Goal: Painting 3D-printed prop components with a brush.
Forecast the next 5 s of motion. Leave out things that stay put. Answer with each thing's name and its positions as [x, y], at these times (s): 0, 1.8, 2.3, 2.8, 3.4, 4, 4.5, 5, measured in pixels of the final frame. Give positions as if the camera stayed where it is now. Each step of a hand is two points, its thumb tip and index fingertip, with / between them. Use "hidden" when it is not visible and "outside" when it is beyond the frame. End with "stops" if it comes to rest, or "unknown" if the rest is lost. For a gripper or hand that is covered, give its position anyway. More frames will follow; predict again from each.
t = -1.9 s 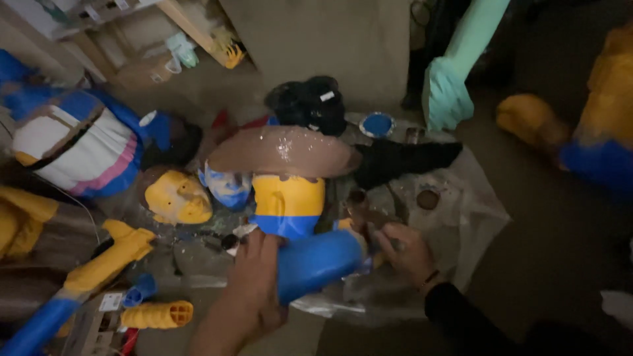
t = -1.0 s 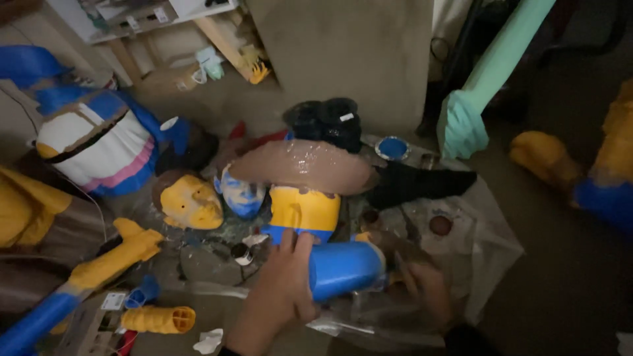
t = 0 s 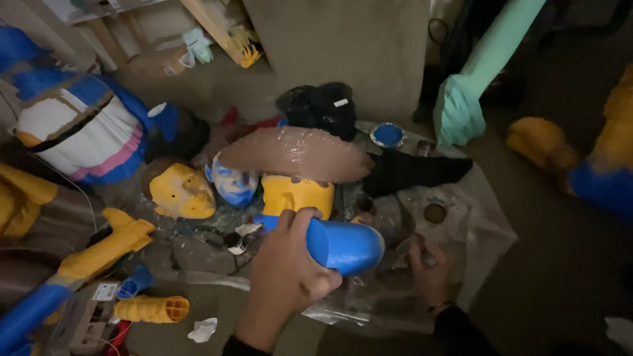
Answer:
long blue, yellow and brown prop piece: [358, 247] hidden hidden [348, 223] stops
small paintbrush: [410, 260] [449, 203] [446, 208] [439, 229] [414, 241] [399, 249] [385, 292] [386, 287]
right hand: [408, 249]/[406, 243] [448, 201]/[452, 200] [445, 203]/[458, 218] [457, 223]/[453, 227] [406, 234]/[416, 250] [395, 242]/[396, 245] [380, 281]/[387, 285] [374, 277]/[382, 285]

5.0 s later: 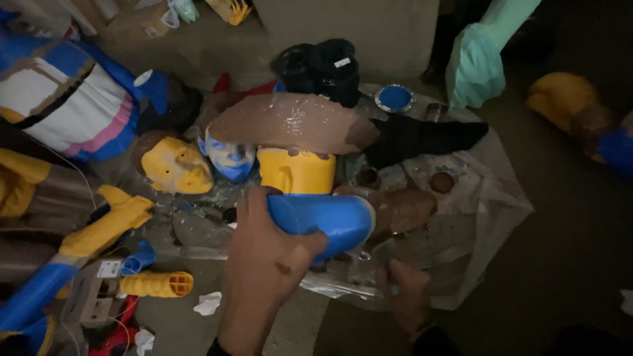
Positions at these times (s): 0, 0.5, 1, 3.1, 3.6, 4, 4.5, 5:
long blue, yellow and brown prop piece: [344, 222] [349, 222] [349, 222] hidden hidden hidden [318, 244] [323, 243]
small paintbrush: [390, 282] [410, 261] [386, 270] hidden hidden hidden hidden [401, 210]
right hand: [378, 271]/[386, 279] [397, 257]/[399, 254] [388, 289]/[386, 272] [407, 211]/[399, 221] [408, 224]/[393, 219] [404, 252]/[397, 244] [412, 212]/[399, 221] [412, 200]/[407, 217]

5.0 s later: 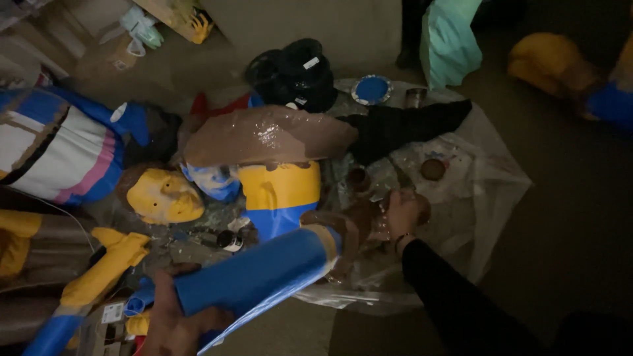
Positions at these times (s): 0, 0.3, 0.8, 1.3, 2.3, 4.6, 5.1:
small paintbrush: [386, 205] [398, 214] [421, 231] [447, 251] [436, 169] [442, 160] [438, 163]
left hand: [225, 309]/[195, 263] [221, 302]/[193, 257] [227, 297]/[201, 252] [223, 263]/[199, 237] [191, 276]/[170, 253] unknown
right hand: [394, 193]/[392, 210] [393, 236]/[393, 236] [404, 208]/[403, 207] [441, 242]/[446, 245] [433, 168]/[439, 162] [441, 163]/[450, 157] [436, 168]/[446, 159]

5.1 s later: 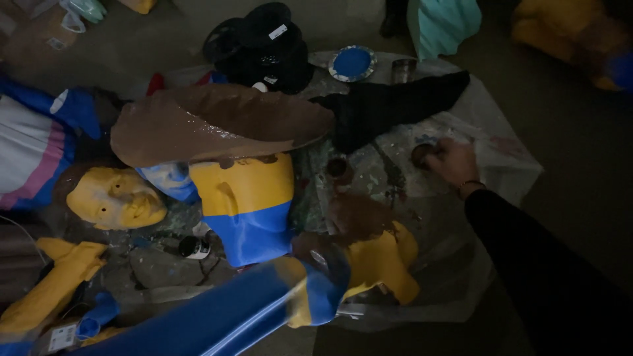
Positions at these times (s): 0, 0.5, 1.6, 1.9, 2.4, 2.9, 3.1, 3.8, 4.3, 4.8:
long blue, yellow and brown prop piece: hidden [252, 289] [219, 308] [219, 313] [228, 308] [216, 306] [202, 318] [177, 331] [175, 333] [167, 335]
small paintbrush: [431, 152] [453, 224] [393, 238] [380, 241] [397, 241] [341, 284] [316, 293] [344, 230] [341, 233] hidden
right hand: [428, 159]/[440, 147] [457, 210]/[449, 217] [418, 228]/[401, 239] [386, 244]/[391, 244] [410, 229]/[418, 254] [338, 288]/[338, 282] [313, 288]/[317, 282] [327, 241]/[333, 240] [346, 243]/[340, 229] [326, 278]/[326, 264]

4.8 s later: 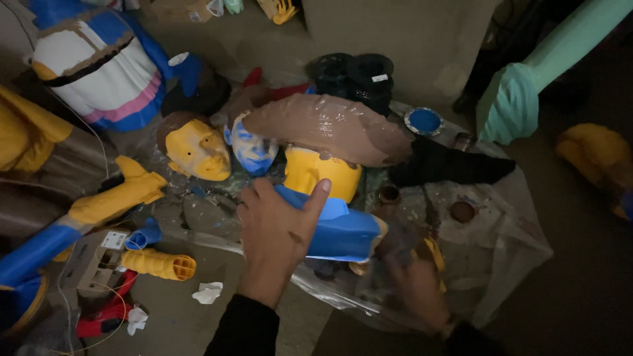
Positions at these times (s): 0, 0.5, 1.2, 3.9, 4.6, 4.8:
long blue, yellow and brown prop piece: [353, 235] [364, 232] [364, 236] [313, 249] [325, 253] [328, 248]
small paintbrush: hidden hidden [431, 255] [448, 257] hidden hidden
left hand: [327, 187]/[268, 187] [332, 184]/[274, 181] [316, 186]/[261, 191] [201, 214]/[186, 195] [246, 229]/[229, 211] [248, 230]/[232, 211]
right hand: [393, 266]/[392, 257] [409, 289]/[404, 277] [449, 259]/[443, 279] [459, 253]/[454, 256] [477, 282]/[469, 285] [463, 271]/[465, 281]

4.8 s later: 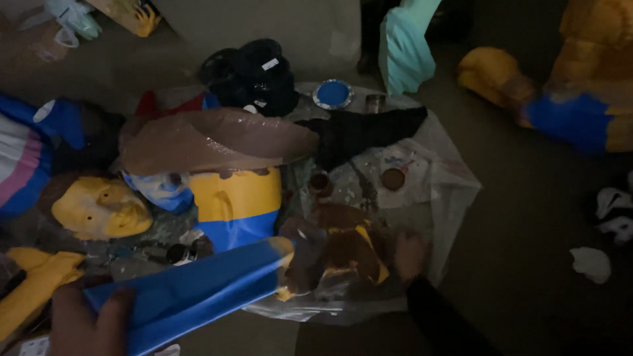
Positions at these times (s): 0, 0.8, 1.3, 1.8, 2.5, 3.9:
long blue, yellow and brown prop piece: [243, 275] [248, 279] [248, 279] [249, 280] [246, 279] [232, 289]
small paintbrush: hidden hidden [367, 246] [364, 224] [382, 234] [358, 276]
left hand: [124, 299]/[98, 282] [137, 293]/[102, 257] [142, 289]/[115, 264] [149, 285]/[117, 273] [153, 277]/[116, 266] [195, 250]/[138, 245]
right hand: [404, 235]/[409, 242] [389, 236]/[399, 255] [374, 240]/[371, 251] [373, 215]/[384, 240] [380, 233]/[378, 224] [345, 277]/[352, 275]

